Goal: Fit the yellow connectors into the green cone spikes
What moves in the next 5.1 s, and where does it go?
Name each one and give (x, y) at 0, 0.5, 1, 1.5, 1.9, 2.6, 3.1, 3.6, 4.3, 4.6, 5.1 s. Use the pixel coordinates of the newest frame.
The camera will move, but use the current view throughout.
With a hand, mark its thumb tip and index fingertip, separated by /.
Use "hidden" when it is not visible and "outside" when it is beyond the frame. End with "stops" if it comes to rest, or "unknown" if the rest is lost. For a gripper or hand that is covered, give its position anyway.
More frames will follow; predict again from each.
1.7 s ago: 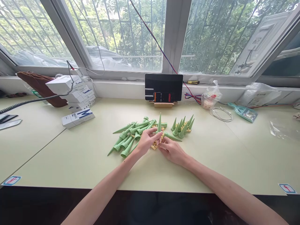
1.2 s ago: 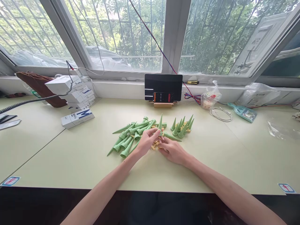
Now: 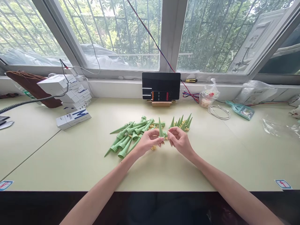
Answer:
right hand: (168, 133)/(169, 134) (168, 133)/(169, 135) (169, 132)/(171, 134) (168, 133)/(170, 135) (168, 134)/(165, 133) (166, 137)/(164, 133) (165, 137)/(164, 136) (166, 136)/(167, 140) (167, 135)/(172, 144) (168, 135)/(171, 145) (168, 133)/(170, 141)

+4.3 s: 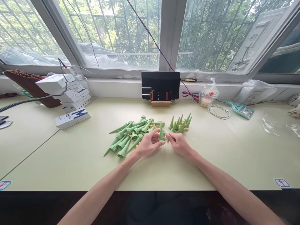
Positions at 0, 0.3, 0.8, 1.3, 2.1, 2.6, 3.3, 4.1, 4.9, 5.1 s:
left hand: (167, 143)/(164, 133) (166, 143)/(164, 133) (166, 140)/(163, 131) (165, 136)/(161, 129) (164, 136)/(161, 130) (165, 138)/(165, 132) (166, 141)/(164, 133) (164, 137)/(164, 132) (165, 140)/(162, 132) (165, 141)/(162, 133)
right hand: (167, 135)/(171, 144) (167, 135)/(171, 144) (167, 133)/(169, 140) (167, 134)/(165, 132) (166, 135)/(165, 136) (166, 135)/(167, 140) (167, 134)/(172, 142) (167, 135)/(171, 142) (168, 135)/(172, 143) (168, 135)/(173, 143)

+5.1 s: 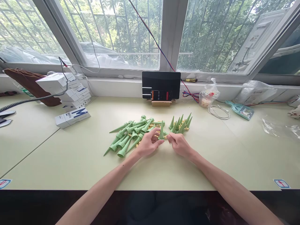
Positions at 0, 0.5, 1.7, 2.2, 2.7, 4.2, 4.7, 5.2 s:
right hand: (168, 135)/(173, 143) (168, 135)/(173, 143) (167, 135)/(167, 139) (166, 135)/(167, 141) (167, 134)/(166, 136) (166, 138)/(167, 142) (166, 137)/(169, 142) (167, 135)/(170, 140)

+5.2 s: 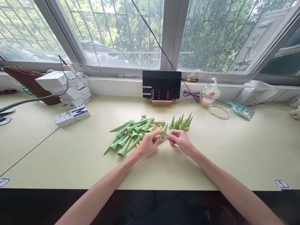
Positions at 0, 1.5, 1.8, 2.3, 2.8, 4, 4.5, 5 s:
right hand: (167, 134)/(170, 140) (168, 134)/(167, 139) (166, 136)/(164, 135) (168, 134)/(165, 136) (166, 136)/(168, 141) (167, 133)/(166, 135) (167, 135)/(164, 133) (167, 135)/(165, 138)

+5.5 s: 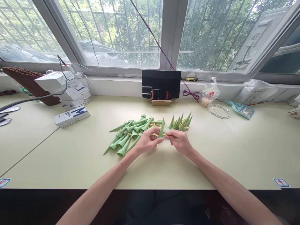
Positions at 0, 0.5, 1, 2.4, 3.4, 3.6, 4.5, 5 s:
right hand: (166, 136)/(165, 139) (165, 136)/(167, 140) (166, 133)/(167, 137) (167, 132)/(171, 140) (166, 135)/(166, 139) (166, 134)/(168, 140) (166, 133)/(170, 141) (167, 133)/(165, 134)

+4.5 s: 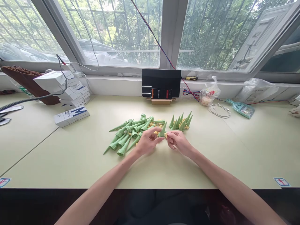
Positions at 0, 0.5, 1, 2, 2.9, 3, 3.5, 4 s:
right hand: (166, 132)/(170, 141) (167, 133)/(165, 133) (167, 134)/(166, 136) (166, 134)/(168, 138) (167, 133)/(170, 140) (166, 134)/(171, 140) (166, 133)/(166, 133) (166, 135)/(166, 140)

